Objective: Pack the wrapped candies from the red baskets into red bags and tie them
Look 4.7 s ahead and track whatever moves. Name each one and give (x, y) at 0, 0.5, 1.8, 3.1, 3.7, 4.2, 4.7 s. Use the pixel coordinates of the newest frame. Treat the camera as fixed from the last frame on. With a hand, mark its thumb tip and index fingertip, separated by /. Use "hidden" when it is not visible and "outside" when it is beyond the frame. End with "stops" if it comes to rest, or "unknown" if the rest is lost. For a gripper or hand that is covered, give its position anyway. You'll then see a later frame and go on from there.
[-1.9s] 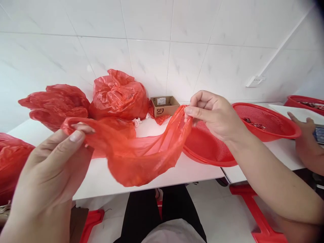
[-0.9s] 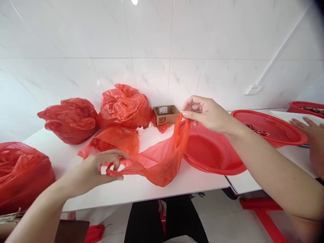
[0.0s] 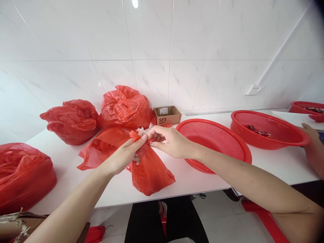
small red plastic bag: (150, 170) (155, 170) (158, 170) (148, 171) (150, 196) outside outside
left hand: (148, 135)/(143, 148) (140, 154)/(151, 155) (152, 148)/(151, 161) (141, 150)/(143, 149) (131, 153)/(135, 161) unknown
right hand: (151, 143)/(150, 140) (151, 144)/(142, 141) (150, 139)/(153, 140) (153, 155)/(153, 161) (139, 176)/(147, 184) (134, 193)/(129, 177) (163, 181)/(165, 179)

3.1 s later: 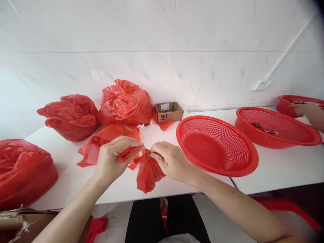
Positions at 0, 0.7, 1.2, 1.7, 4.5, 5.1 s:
small red plastic bag: (148, 171) (150, 201) outside outside hidden hidden
flat red bag of spare bags: (104, 140) (104, 140) (104, 140) (104, 140) (104, 140) (115, 141)
left hand: (140, 149)/(143, 148) (129, 154)/(134, 162) unknown
right hand: (153, 155)/(154, 161) (138, 177)/(147, 186) (133, 195)/(128, 177) (164, 179)/(166, 177) (160, 179)/(160, 178) (162, 178)/(160, 182)

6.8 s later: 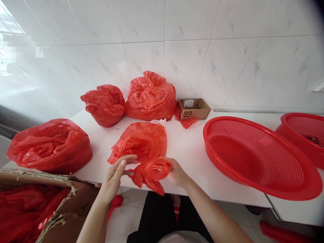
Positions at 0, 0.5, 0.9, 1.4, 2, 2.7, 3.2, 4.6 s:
small red plastic bag: (150, 173) (182, 166) (193, 171) (174, 178) (177, 174) (183, 185) (188, 190) (172, 173)
left hand: (131, 162)/(139, 161) (147, 152)/(145, 143) (154, 168)/(155, 166) (147, 163)/(149, 163) (158, 172)/(160, 166) (135, 175)/(134, 176) (173, 202)/(172, 187) (133, 158)/(137, 153)
right hand: (157, 169)/(151, 168) (189, 164)/(190, 162) (205, 163)/(208, 171) (215, 165)/(215, 173) (203, 190)/(205, 205) (243, 182)/(251, 198) (223, 173)/(224, 185) (196, 192)/(182, 169)

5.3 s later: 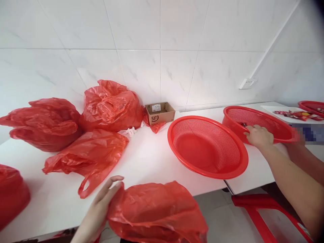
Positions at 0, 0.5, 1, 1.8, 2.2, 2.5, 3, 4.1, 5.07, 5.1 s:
small red plastic bag: (157, 213) (204, 208) (202, 221) (131, 218) (145, 189) (147, 192) (144, 186) (144, 189) (139, 194) (138, 194)
red plastic basket: (207, 146) (210, 143) (250, 120) stops
red plastic basket: (258, 125) (255, 100) (179, 149) (189, 142) stops
dark red wrapped candies: hidden hidden (161, 159) (172, 145) (166, 145) (157, 145) (144, 179) stops
dark red and white wrapped candies: hidden hidden (191, 135) (191, 135) (191, 135) (191, 135) hidden (132, 186) (130, 202) (130, 202)
left hand: (122, 182)/(123, 179) (193, 167)/(181, 152) (183, 240)/(187, 199) (103, 181)/(96, 189) (117, 179)/(104, 161) (125, 191)/(116, 165) (118, 191)/(113, 164) (112, 192)/(104, 171) (109, 192)/(99, 171) (109, 191)/(98, 170)
right hand: (246, 130)/(248, 128) (258, 125)/(260, 120) (217, 175)/(204, 180) (169, 150)/(170, 137) (176, 149)/(170, 144) (156, 156)/(144, 144) (161, 150)/(154, 143) (139, 182)/(139, 173) (182, 142)/(181, 142) (177, 141)/(177, 141)

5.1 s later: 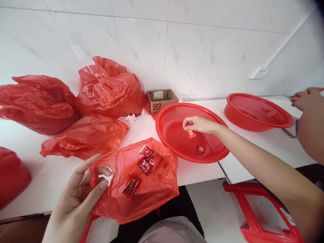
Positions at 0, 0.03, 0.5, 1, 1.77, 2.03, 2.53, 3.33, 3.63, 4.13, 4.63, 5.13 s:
small red plastic bag: (139, 181) (139, 181) (136, 182) (133, 182) (132, 182) (101, 192) (97, 201) (111, 202) (125, 186) (133, 177) (131, 179) (143, 176)
orange-red wrapped candy: (191, 134) (188, 134) (133, 197) (133, 197) (133, 197) hidden hidden hidden hidden hidden hidden hidden
small dark red wrapped candy: (201, 150) (201, 150) (201, 150) (193, 141) hidden hidden hidden hidden hidden hidden hidden hidden
right hand: (185, 131)/(184, 131) (180, 131)/(179, 130) (179, 138)/(177, 134) (194, 144)/(194, 142) (169, 171)/(173, 177) (177, 109)/(176, 117) (166, 117)/(162, 123) (118, 199)/(112, 187) (130, 151)/(114, 143) (157, 134)/(160, 143) (133, 133)/(138, 142) (129, 146)/(126, 144)

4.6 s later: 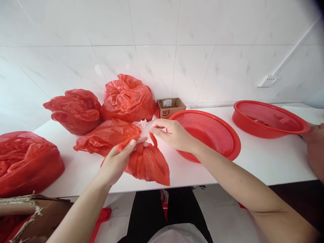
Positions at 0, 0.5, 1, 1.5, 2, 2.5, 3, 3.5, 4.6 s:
small red plastic bag: (148, 163) (157, 164) (151, 165) (148, 167) (150, 167) (150, 175) (149, 165) (148, 169) (153, 173)
left hand: (135, 141)/(145, 143) (153, 146)/(155, 141) (144, 159)/(144, 143) (135, 163)/(137, 149) (142, 161)/(135, 142) (146, 151)/(142, 136) (148, 152)/(147, 148) (146, 147)/(146, 158) (146, 145)/(146, 152)
right hand: (151, 129)/(154, 136) (147, 139)/(144, 138) (158, 158)/(157, 143) (159, 158)/(158, 144) (149, 143)/(148, 130) (151, 130)/(148, 122) (143, 130)/(144, 131) (140, 144)/(138, 133) (147, 143)/(148, 136)

